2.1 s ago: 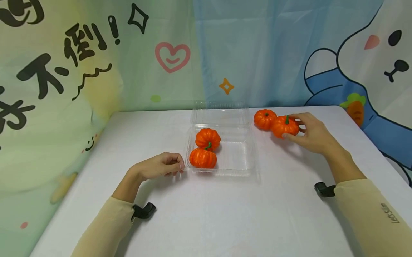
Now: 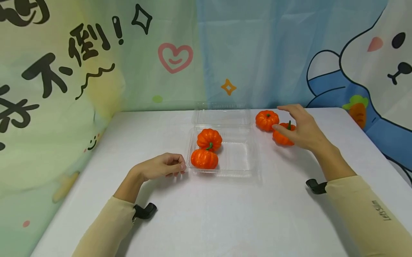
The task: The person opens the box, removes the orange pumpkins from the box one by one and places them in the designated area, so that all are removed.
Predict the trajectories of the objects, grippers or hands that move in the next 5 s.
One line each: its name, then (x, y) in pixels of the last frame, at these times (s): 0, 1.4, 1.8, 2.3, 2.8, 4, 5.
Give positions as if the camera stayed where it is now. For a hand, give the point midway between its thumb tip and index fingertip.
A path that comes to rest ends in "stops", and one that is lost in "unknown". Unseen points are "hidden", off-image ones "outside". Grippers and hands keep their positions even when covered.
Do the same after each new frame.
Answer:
small orange pumpkin: (209, 139) (209, 139) (209, 139) (209, 139) (209, 139) (212, 140) (217, 134)
right hand: (279, 119) (244, 125) (237, 127) (228, 131) (219, 134) (218, 141) (223, 136)

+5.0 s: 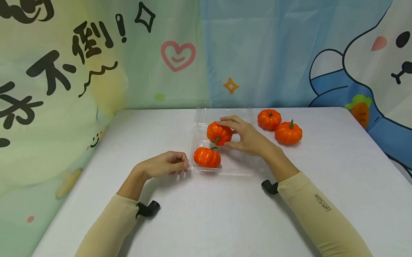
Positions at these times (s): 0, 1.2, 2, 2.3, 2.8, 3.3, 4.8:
small orange pumpkin: (220, 133) (249, 125) (275, 127) (284, 131) (296, 135) (312, 140) (314, 150)
right hand: (226, 134) (255, 128) (282, 130) (290, 134) (306, 138) (318, 140) (321, 149)

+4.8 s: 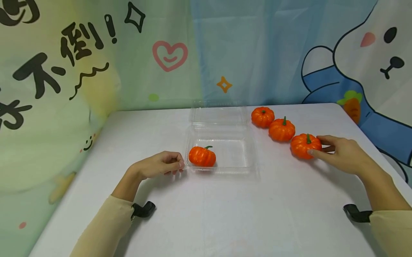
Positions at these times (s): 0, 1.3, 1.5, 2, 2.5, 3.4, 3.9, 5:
right hand: (314, 145) (297, 127) (290, 124) (269, 123) (248, 127) (221, 140) (213, 144) (209, 152)

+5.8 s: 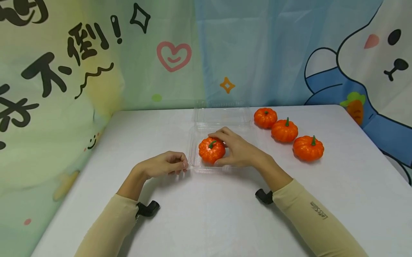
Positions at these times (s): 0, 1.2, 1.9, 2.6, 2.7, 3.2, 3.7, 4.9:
small orange pumpkin: (212, 150) (233, 141) (251, 142) (260, 143) (261, 142) (272, 144) (291, 141) (322, 148)
right hand: (216, 150) (237, 142) (256, 142) (264, 143) (266, 143) (277, 146) (296, 143) (325, 149)

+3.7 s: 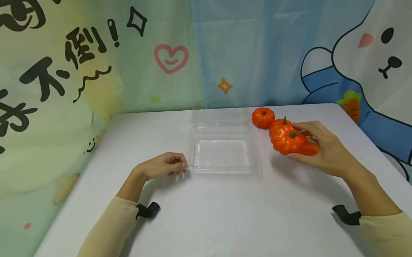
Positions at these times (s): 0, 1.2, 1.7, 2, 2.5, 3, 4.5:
small orange pumpkin: (288, 140) (319, 146) (326, 150) (330, 154) (331, 160) (331, 163) (328, 169)
right hand: (293, 142) (322, 147) (330, 151) (333, 155) (334, 160) (334, 161) (332, 165)

